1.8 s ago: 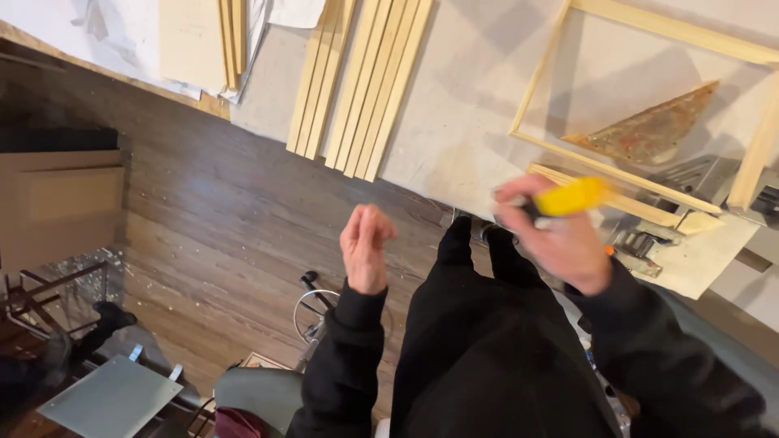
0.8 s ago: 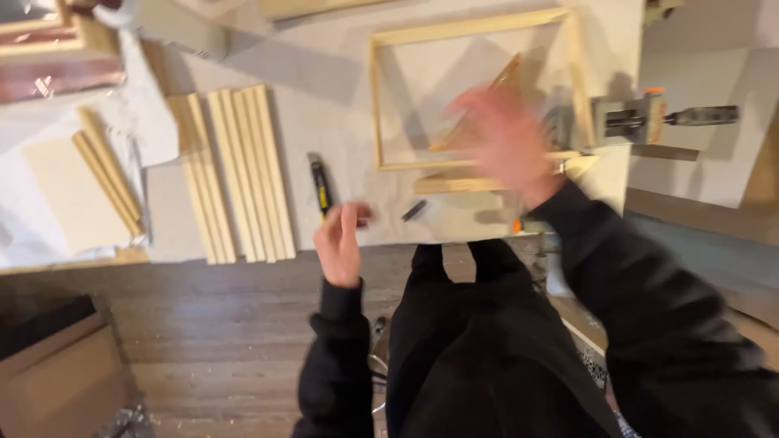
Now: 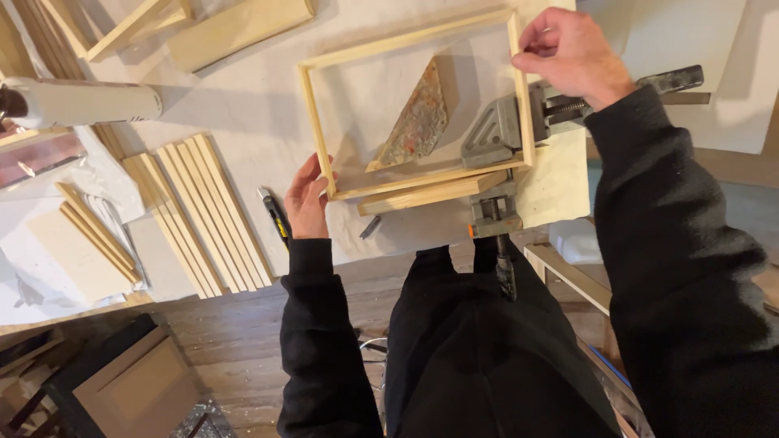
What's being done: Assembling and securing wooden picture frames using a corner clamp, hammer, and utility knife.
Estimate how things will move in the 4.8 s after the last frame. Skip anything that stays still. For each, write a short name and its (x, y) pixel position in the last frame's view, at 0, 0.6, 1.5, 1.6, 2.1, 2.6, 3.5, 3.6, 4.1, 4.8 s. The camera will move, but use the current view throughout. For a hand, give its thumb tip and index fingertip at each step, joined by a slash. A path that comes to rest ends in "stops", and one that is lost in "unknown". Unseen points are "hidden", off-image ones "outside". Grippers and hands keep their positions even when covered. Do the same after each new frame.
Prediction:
rectangular light wooden frame: (416, 106) (414, 97) (414, 95) (414, 95) (408, 95) (397, 108) (411, 103) (415, 102) (415, 107) (406, 99)
paint-stained triangular plate: (416, 122) (418, 113) (487, 118) (485, 116) (479, 145) (470, 158) (490, 122) stops
mitred wooden strip: (432, 193) (432, 193) (432, 193) (432, 193) (432, 193) (441, 193) (452, 190) (451, 188) (475, 182) (452, 184)
left hand: (324, 179)/(317, 155) (394, 127)/(387, 97) (467, 122)/(471, 87) (464, 123)/(467, 87) (441, 183)/(430, 132) (400, 212)/(413, 179) (405, 207)/(414, 187) (409, 209)/(419, 195) (433, 208)/(453, 191) (392, 186)/(408, 175)
right hand: (519, 60)/(528, 46) (510, 56)/(522, 46) (509, 50)/(512, 41) (512, 51)/(513, 41) (496, 167)/(459, 124) (496, 179)/(439, 147) (563, 162)/(563, 145) (532, 191)/(536, 175) (496, 190)/(522, 167) (498, 186)/(497, 146)

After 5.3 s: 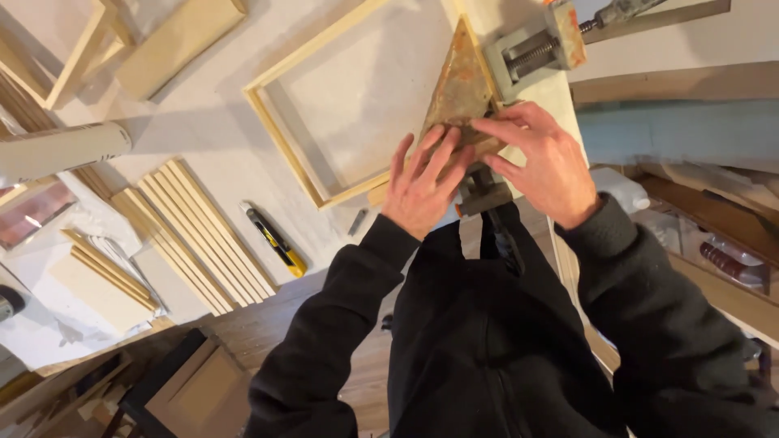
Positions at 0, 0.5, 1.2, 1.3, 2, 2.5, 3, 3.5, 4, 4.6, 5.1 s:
mitred wooden strip: (469, 152) (464, 163) (470, 155) (469, 156) (476, 156) (425, 180) stops
black clamp screw handle: (627, 8) (627, 8) (627, 8) (627, 8) (627, 8) (627, 8) (634, 15) (639, 20) (633, 20) (625, 21) (639, 19)
left hand: (450, 180)/(465, 154) (462, 183)/(465, 154) (462, 179)/(464, 152) (464, 179)/(466, 152) (465, 178)/(467, 151) (502, 173)/(507, 130) (511, 161)/(511, 111) (508, 156)/(509, 107) (508, 156)/(509, 111) (508, 157)/(507, 112) (509, 158)/(509, 118)
right hand: (490, 166)/(482, 129) (505, 270)/(516, 251) (522, 255)/(504, 253) (523, 254)/(507, 253) (524, 251)/(495, 263) (543, 36)/(531, 13) outside (644, 39)/(635, 7) (653, 20)/outside (641, 2)/(643, 21) outside/(630, 25)

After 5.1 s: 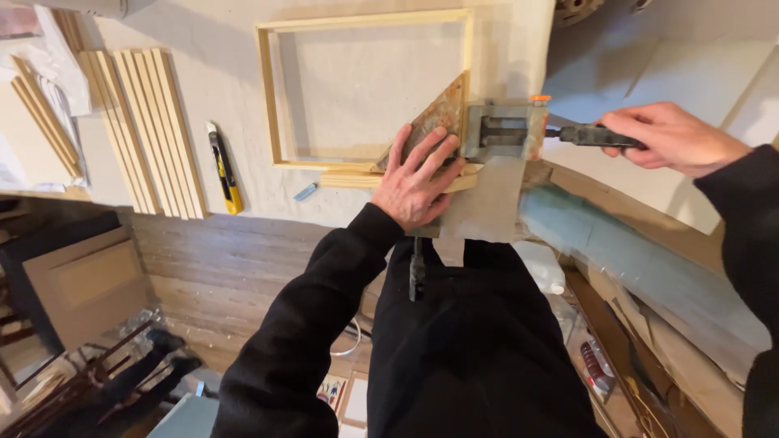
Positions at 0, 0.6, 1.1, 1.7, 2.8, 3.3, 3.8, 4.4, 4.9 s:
rectangular light wooden frame: (365, 91) (365, 91) (365, 91) (365, 91) (365, 91) (379, 101) (379, 101) (358, 92) (355, 83)
mitred wooden strip: (377, 180) (377, 180) (377, 180) (377, 180) (432, 174) (406, 187) (406, 184) (395, 174) (403, 180)
black clamp screw handle: (602, 136) (592, 136) (573, 129) stops
left hand: (447, 198)/(460, 164) (445, 199)/(456, 165) (446, 197)/(458, 163) (442, 192)/(456, 155) (412, 175)/(433, 139) (348, 185)/(365, 174) (352, 187)/(366, 179) stops
right hand: (611, 119)/(595, 136) (608, 123)/(601, 123) (567, 134)/(586, 124) (562, 169)/(595, 150) (399, 203)/(461, 176) (409, 212)/(465, 183) (417, 221)/(460, 201) (441, 226)/(476, 211) (475, 193)/(485, 195)

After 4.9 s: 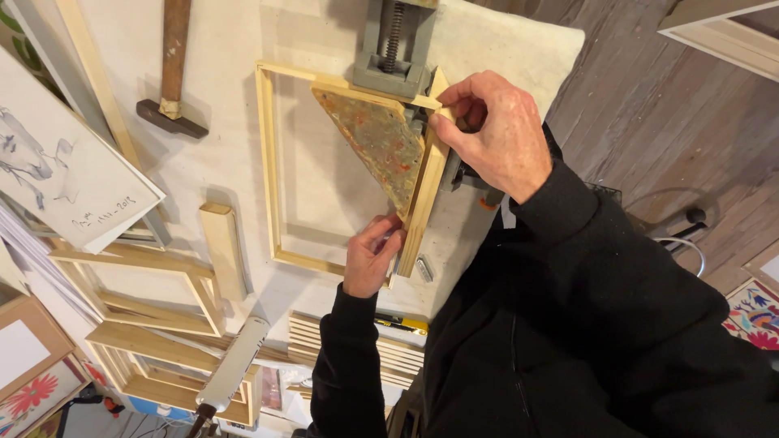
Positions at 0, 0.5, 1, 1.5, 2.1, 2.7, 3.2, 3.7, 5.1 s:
mitred wooden strip: (426, 176) (427, 180) (425, 175) (418, 117) stops
black clamp screw handle: (605, 195) (605, 195) hidden hidden (566, 186) (559, 193) (539, 189) (507, 209) (451, 330)
small strip of metal staples: (425, 269) (425, 269) (425, 269) (425, 269) (425, 269) (425, 269) (425, 269) hidden (378, 274)
left hand: (401, 235)/(405, 215) (404, 214)/(396, 181) (437, 186)/(437, 111) (437, 179)/(438, 107) (434, 177)/(434, 109) (429, 182)/(427, 116) (422, 187)/(419, 120) (407, 151)/(381, 117) (387, 291)/(368, 290)
right hand: (437, 119)/(452, 103) (441, 120)/(457, 106) (445, 121)/(460, 104) (466, 129)/(459, 111) (582, 204)/(583, 176) (572, 188)/(566, 198) (536, 204)/(556, 202) (494, 250)/(511, 229) (508, 321)/(523, 326)

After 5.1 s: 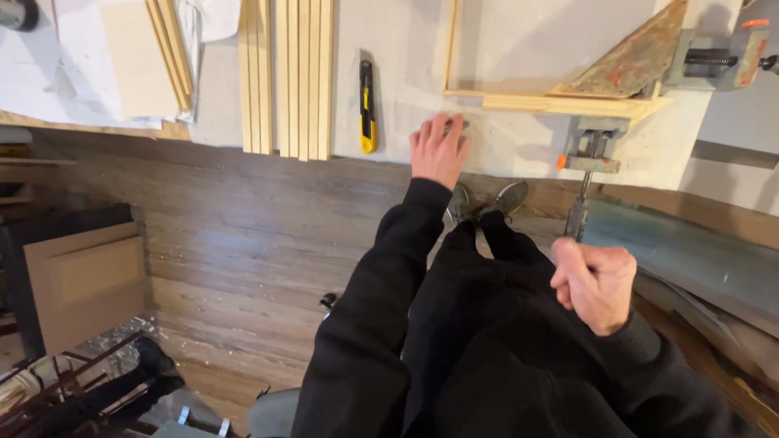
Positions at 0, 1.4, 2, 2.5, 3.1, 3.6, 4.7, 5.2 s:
small strip of metal staples: (455, 125) (503, 254) (511, 260) (493, 210) (431, 150) stops
single small metal staple: hidden hidden hidden (576, 225) (598, 221) (678, 218) (688, 250) (755, 183)
left hand: (460, 142)/(458, 120) (489, 263)/(494, 258) (493, 266)/(500, 261) (481, 211)/(489, 203) (524, 194)/(526, 178) (685, 225)/(696, 212) (667, 258)/(668, 235) (746, 194)/(751, 182)
right hand: (559, 255)/(549, 268) (511, 266)/(506, 250) (513, 268)/(515, 255) (576, 233)/(576, 237) (613, 219)/(607, 233) (679, 213)/(689, 237) (707, 252)/(702, 241) outside/(772, 171)

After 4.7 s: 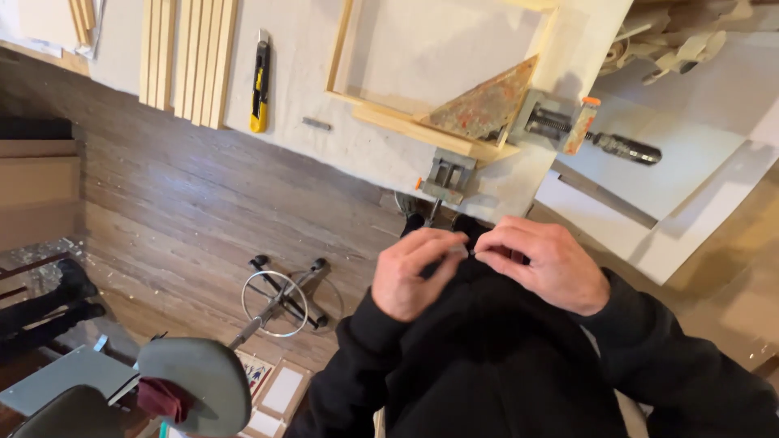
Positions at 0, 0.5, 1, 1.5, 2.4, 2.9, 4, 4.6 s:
wooden-handled hammer: hidden hidden hidden (718, 44) (572, 186) (570, 190) (572, 191) (599, 205)
single small metal staple: (471, 252) (542, 203) hidden hidden hidden hidden hidden hidden
left hand: (454, 255)/(457, 234) (535, 213)/(537, 202) (527, 146)/(530, 138) (523, 138)/(525, 131) (510, 141)/(513, 135) (509, 144)/(512, 136) (506, 145)/(507, 139) (510, 132)/(498, 68)
right hand: (485, 257)/(484, 246) (562, 210)/(555, 195) (676, 48)/(677, 63) (711, 54)/(696, 69) (583, 247)/(594, 234) (581, 248)/(592, 232) (577, 254)/(588, 236) (571, 263)/(576, 255)

